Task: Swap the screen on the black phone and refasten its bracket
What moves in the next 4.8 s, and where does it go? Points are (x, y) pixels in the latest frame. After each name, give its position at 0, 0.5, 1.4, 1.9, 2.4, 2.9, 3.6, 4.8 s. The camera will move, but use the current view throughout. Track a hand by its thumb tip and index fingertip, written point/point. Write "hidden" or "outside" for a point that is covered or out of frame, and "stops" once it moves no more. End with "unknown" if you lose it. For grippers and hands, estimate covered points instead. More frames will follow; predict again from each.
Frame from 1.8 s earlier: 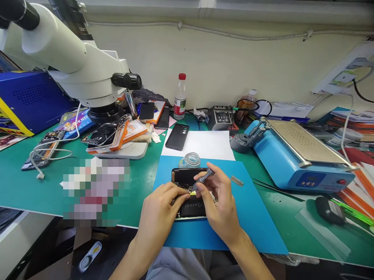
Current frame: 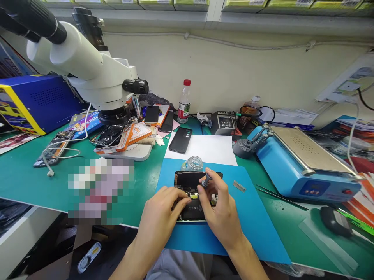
gray precision screwdriver: (205, 183) (214, 185) (244, 187) (241, 185) (241, 185) (242, 185) (246, 187) (246, 187)
small narrow metal bracket: hidden hidden hidden hidden hidden (165, 149) hidden (168, 176)
left hand: (187, 197)/(188, 202) (193, 199)/(196, 201) (174, 167)/(174, 170) (170, 163)/(174, 168) (169, 162)/(172, 162) (164, 151)/(166, 152) (190, 195)/(192, 197) (165, 171)/(165, 173)
right hand: (203, 189)/(208, 169) (210, 192)/(219, 173) (239, 189)/(259, 173) (237, 185)/(259, 171) (236, 185)/(257, 171) (239, 188)/(257, 173) (242, 189)/(258, 174) (244, 190)/(261, 175)

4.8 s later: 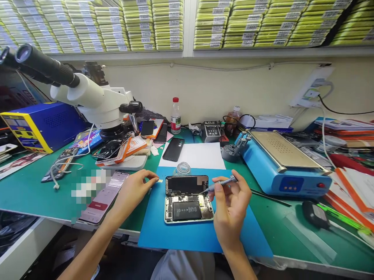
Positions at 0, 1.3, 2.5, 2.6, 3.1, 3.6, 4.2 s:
gray precision screwdriver: (220, 184) (217, 184) (229, 182) (229, 182) (244, 180) (239, 188) (235, 197)
wide metal connector cover plate: (202, 201) (202, 201) (157, 191) (158, 189) (158, 189) hidden hidden
left hand: (157, 177)/(157, 179) (197, 202)/(200, 196) (156, 185)/(157, 185) (158, 184)/(159, 185) (153, 180)/(156, 181) (166, 185)/(168, 177) (169, 189)/(171, 182)
right hand: (218, 186)/(231, 172) (216, 181)/(220, 171) (227, 179)/(238, 170) (227, 179)/(238, 170) (243, 175)/(257, 164) (218, 187)/(214, 184) (188, 198)/(185, 203)

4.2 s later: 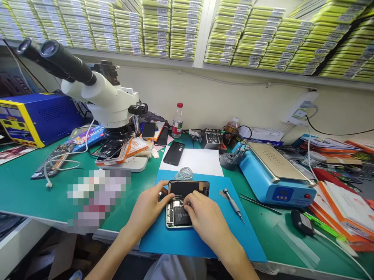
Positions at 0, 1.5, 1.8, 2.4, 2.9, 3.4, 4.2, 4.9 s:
black phone screen assembly: (189, 188) (189, 188) (189, 189) (188, 190) (188, 190) (187, 191) (187, 191) (129, 197)
left hand: (171, 193)/(172, 186) (171, 192)/(170, 189) (171, 192)/(170, 189) (170, 193)/(169, 191) (171, 195)/(168, 195) (170, 195)/(168, 195) (170, 194)/(169, 193) (124, 208)/(109, 202)
right hand: (189, 203)/(185, 207) (193, 200)/(187, 203) (193, 200)/(185, 204) (214, 188)/(211, 187) (207, 200)/(203, 199) (207, 201)/(202, 198) (243, 195)/(243, 191) (247, 203)/(239, 199)

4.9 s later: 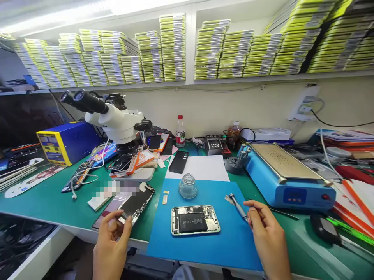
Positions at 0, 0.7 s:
black phone screen assembly: (136, 203) (146, 205)
left hand: (132, 214)/(120, 210) (167, 239)/(164, 231)
right hand: (249, 206)/(244, 202) (241, 208)/(234, 198)

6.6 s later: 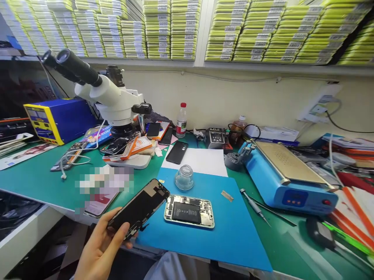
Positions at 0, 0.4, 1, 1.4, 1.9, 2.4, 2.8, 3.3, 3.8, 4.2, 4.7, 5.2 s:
black phone screen assembly: (139, 208) (156, 178) (167, 179) (169, 181) (168, 181) (170, 181) (185, 180) (190, 184) (191, 189) (192, 190) stops
left hand: (131, 221)/(123, 209) (147, 188)/(143, 179) (158, 187)/(156, 181) (159, 188)/(157, 181) (158, 187)/(158, 181) (158, 188)/(159, 182) (168, 185)/(175, 178) (174, 186)/(181, 181) (174, 188)/(182, 186) stops

